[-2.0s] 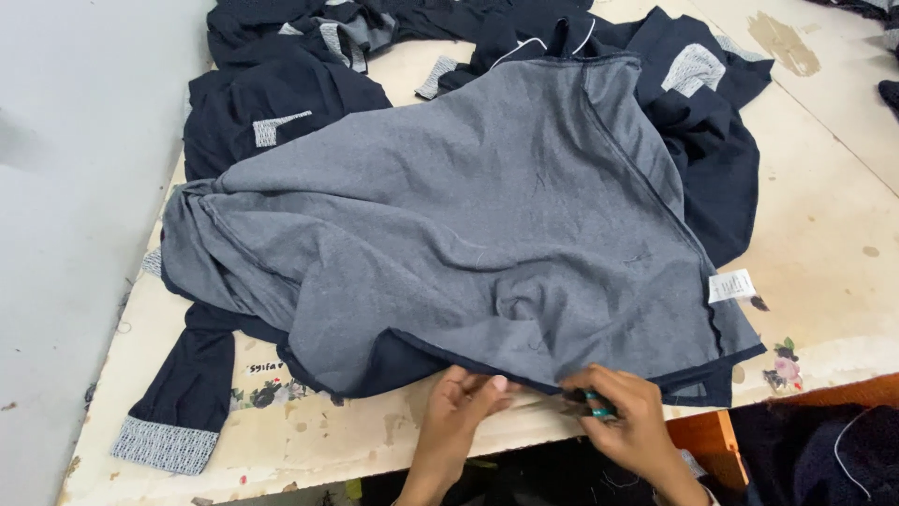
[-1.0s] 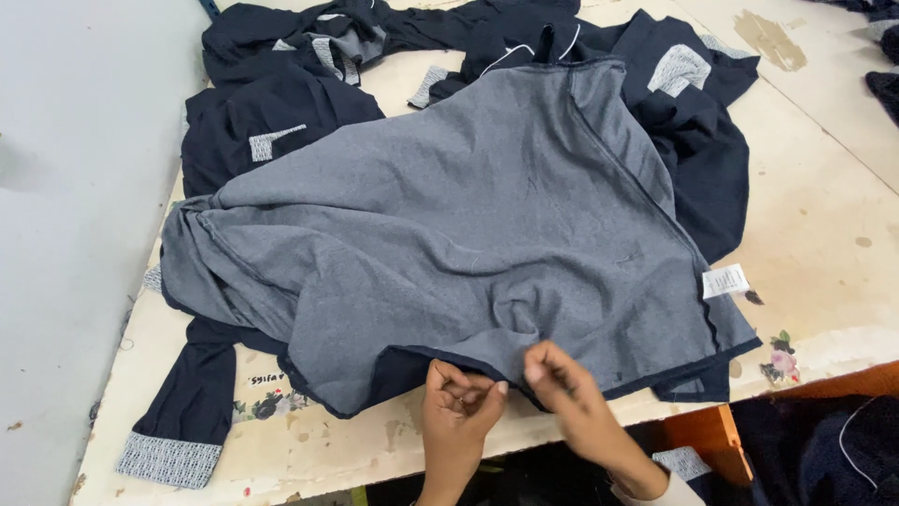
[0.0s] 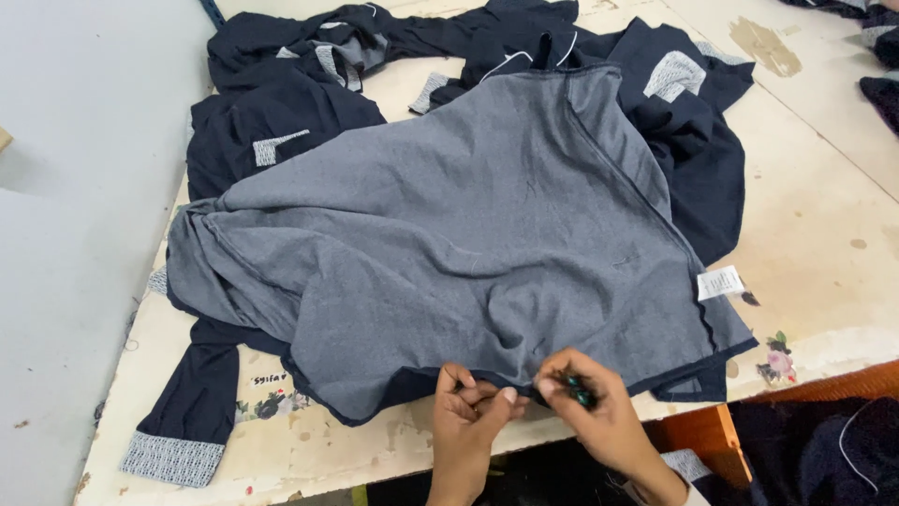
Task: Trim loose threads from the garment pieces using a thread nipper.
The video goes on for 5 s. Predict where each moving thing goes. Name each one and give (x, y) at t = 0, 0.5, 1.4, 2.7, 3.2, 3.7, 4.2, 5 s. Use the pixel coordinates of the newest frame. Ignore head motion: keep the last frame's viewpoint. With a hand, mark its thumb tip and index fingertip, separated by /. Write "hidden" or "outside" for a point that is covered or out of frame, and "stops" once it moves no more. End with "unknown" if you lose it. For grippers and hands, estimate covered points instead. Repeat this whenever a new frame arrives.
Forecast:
teal thread nipper: (573, 388) (552, 396) (561, 397) (550, 406) (554, 407) (535, 410) (550, 404) (711, 281)
left hand: (510, 392)/(475, 390) (508, 389)/(472, 382) (515, 389)/(497, 347) (508, 410)/(469, 344) (494, 405)/(466, 351) (499, 411)/(473, 351) (500, 407)/(480, 352) (367, 268)/(303, 257)
right hand: (541, 388)/(540, 382) (532, 400)/(550, 388) (524, 413)/(539, 384) (528, 414)/(534, 406) (537, 411)/(529, 405) (516, 413)/(524, 396) (520, 404)/(523, 403) (701, 286)/(690, 255)

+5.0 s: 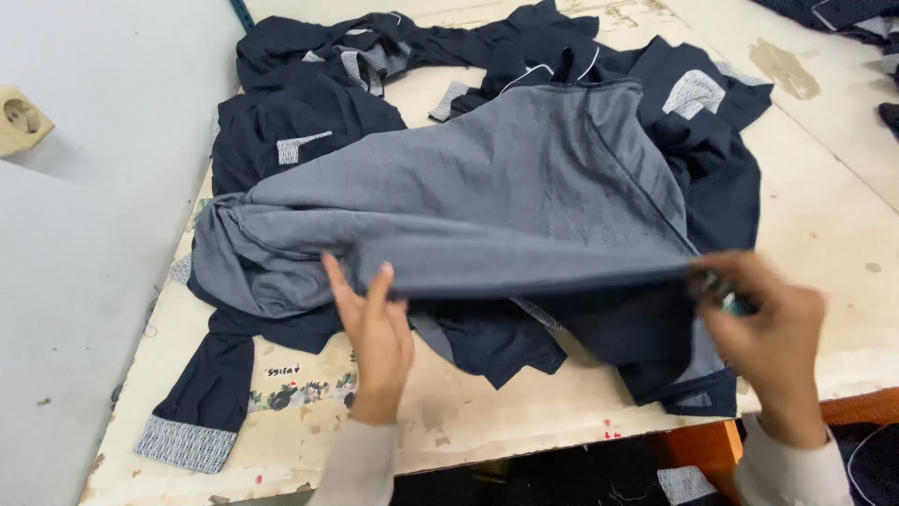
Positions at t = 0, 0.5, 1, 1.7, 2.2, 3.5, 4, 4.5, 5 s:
teal thread nipper: (721, 292) (781, 254) (565, 347) (525, 371) (522, 398) (562, 340) (529, 398) stops
left hand: (385, 267)/(322, 254) (412, 273)/(354, 230) (476, 348)/(397, 285) (474, 361)/(412, 297) (473, 385)/(414, 322) (475, 392)/(426, 338) (481, 401)/(426, 338) (480, 400)/(419, 337) (480, 400)/(416, 336)
right hand: (710, 297)/(700, 266) (789, 268)/(787, 240) (536, 358)/(542, 333) (514, 372)/(504, 357) (516, 402)/(482, 369) (529, 346)/(533, 317) (501, 409)/(513, 386) (496, 405)/(506, 385) (498, 397)/(506, 394)

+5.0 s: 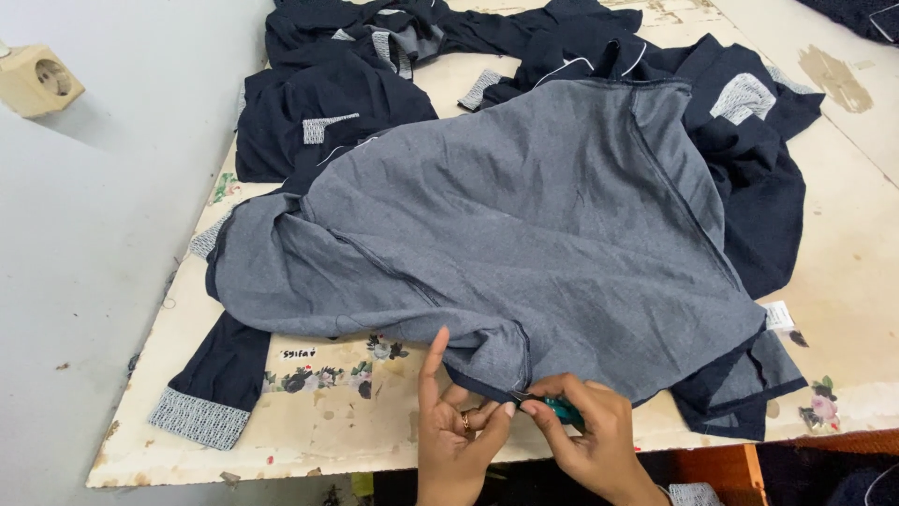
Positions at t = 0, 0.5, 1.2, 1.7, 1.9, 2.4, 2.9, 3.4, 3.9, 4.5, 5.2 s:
grey and navy inside-out garment: (517, 245) (518, 245) (519, 243) (523, 242) (538, 227) (631, 236) (602, 217) (557, 229) (558, 234) (559, 236) (565, 239)
teal thread nipper: (553, 406) (548, 409) (546, 411) (817, 365) (859, 304) outside outside (662, 332) (612, 368) (587, 397) (609, 373)
left hand: (506, 404)/(442, 332) (502, 402)/(440, 335) (510, 406)/(431, 336) (452, 364)/(321, 389) (434, 297)/(345, 309) (558, 329)/(499, 321) (290, 79)/(295, 77) (348, 257)/(335, 249) (562, 384)/(566, 356) (561, 392)/(546, 397) (550, 381)/(542, 378)
right hand: (525, 404)/(533, 400) (523, 410)/(534, 396) (502, 448)/(521, 375) (791, 352)/(785, 317) unknown

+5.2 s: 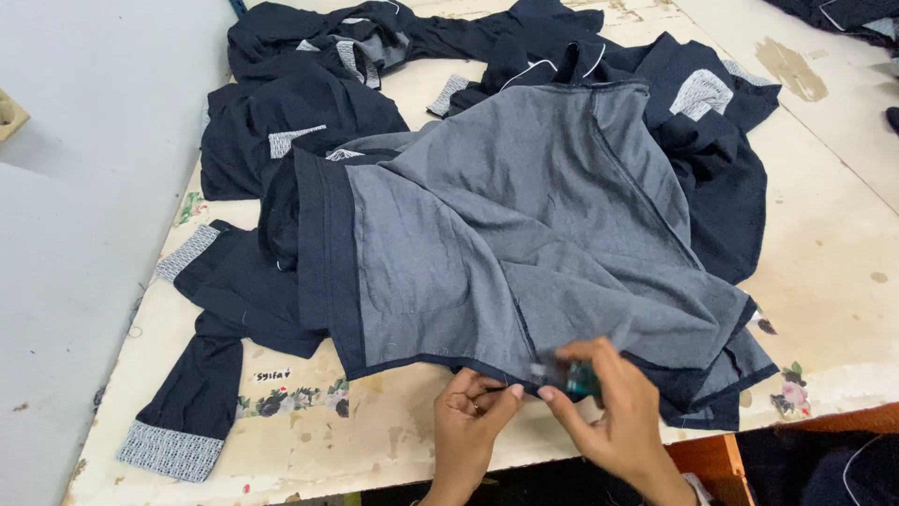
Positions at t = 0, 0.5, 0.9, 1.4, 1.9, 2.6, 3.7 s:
grey and navy inside-out garment: (527, 243) (525, 241) (526, 242) (528, 241) (533, 214) (532, 216) (540, 214)
teal thread nipper: (575, 377) (567, 393) (570, 400) (565, 372) (504, 291) (506, 288) (523, 290)
left hand: (520, 387)/(513, 384) (528, 387)/(519, 388) (510, 373)/(507, 376) (512, 359)/(506, 372) (456, 279)/(455, 263) (477, 293)/(479, 294) (452, 304)/(451, 304)
right hand: (545, 389)/(558, 364) (539, 388)/(549, 386) (559, 393)/(551, 383) (532, 360)/(535, 357) (498, 290)/(488, 283) (488, 292)/(487, 274) (528, 296)/(504, 279)

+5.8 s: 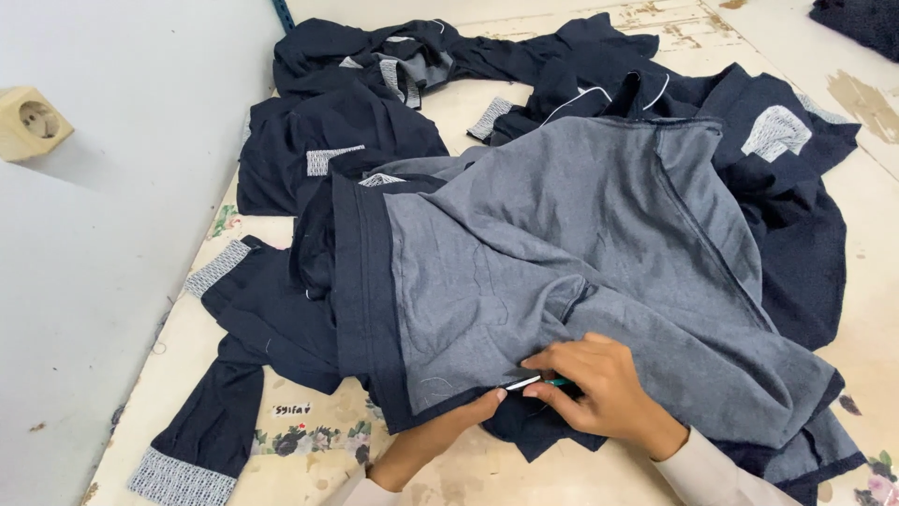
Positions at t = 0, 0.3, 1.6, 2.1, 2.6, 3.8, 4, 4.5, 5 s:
teal thread nipper: (542, 379) (531, 385) (570, 376) (537, 385) (539, 392) (529, 414) (567, 389) (550, 392) (544, 396)
left hand: (498, 399)/(490, 358) (459, 402)/(503, 400) (496, 395)/(494, 358) (480, 386)/(497, 369) (492, 386)/(492, 362) (499, 398)/(477, 342) (495, 394)/(468, 338) (493, 400)/(468, 348) (501, 405)/(472, 337)
right hand: (527, 389)/(528, 370) (524, 393)/(529, 380) (554, 368)/(545, 368) (519, 395)/(534, 381) (526, 400)/(522, 373) (528, 392)/(505, 392) (543, 394)/(531, 385) (521, 400)/(533, 388) (545, 395)/(531, 383)

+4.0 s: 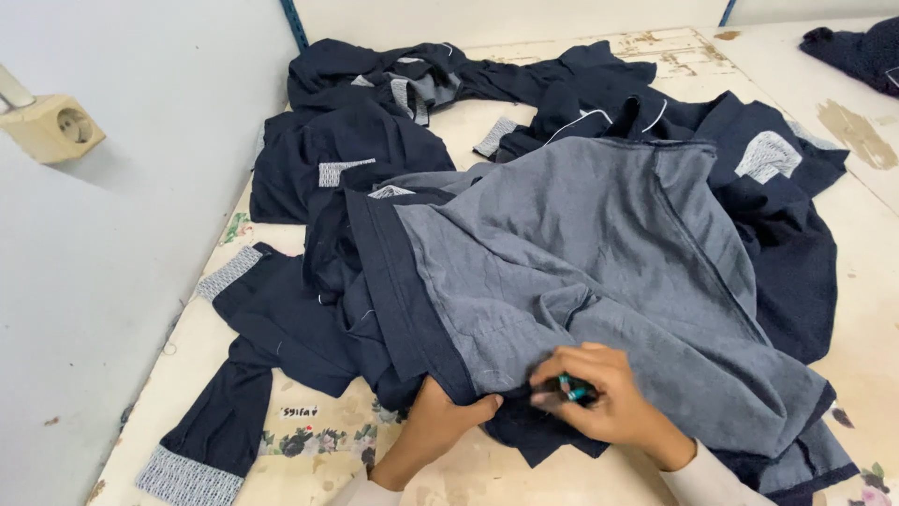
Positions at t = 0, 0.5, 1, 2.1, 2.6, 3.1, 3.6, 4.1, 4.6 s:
teal thread nipper: (570, 389) (553, 392) (547, 397) (543, 400) (549, 389) (534, 399) (520, 410) (504, 421) (540, 378)
left hand: (500, 395)/(474, 342) (497, 402)/(473, 352) (506, 404)/(478, 340) (503, 418)/(479, 369) (471, 383)/(458, 390) (471, 391)/(476, 401) (473, 387)/(468, 402) (467, 383)/(489, 389) (499, 411)/(491, 358)
right hand: (547, 394)/(536, 384) (526, 398)/(538, 389) (549, 396)/(535, 385) (523, 413)/(528, 400) (525, 401)/(531, 390) (495, 434)/(506, 411) (494, 424)/(497, 421) (492, 433)/(487, 392) (515, 387)/(516, 389)

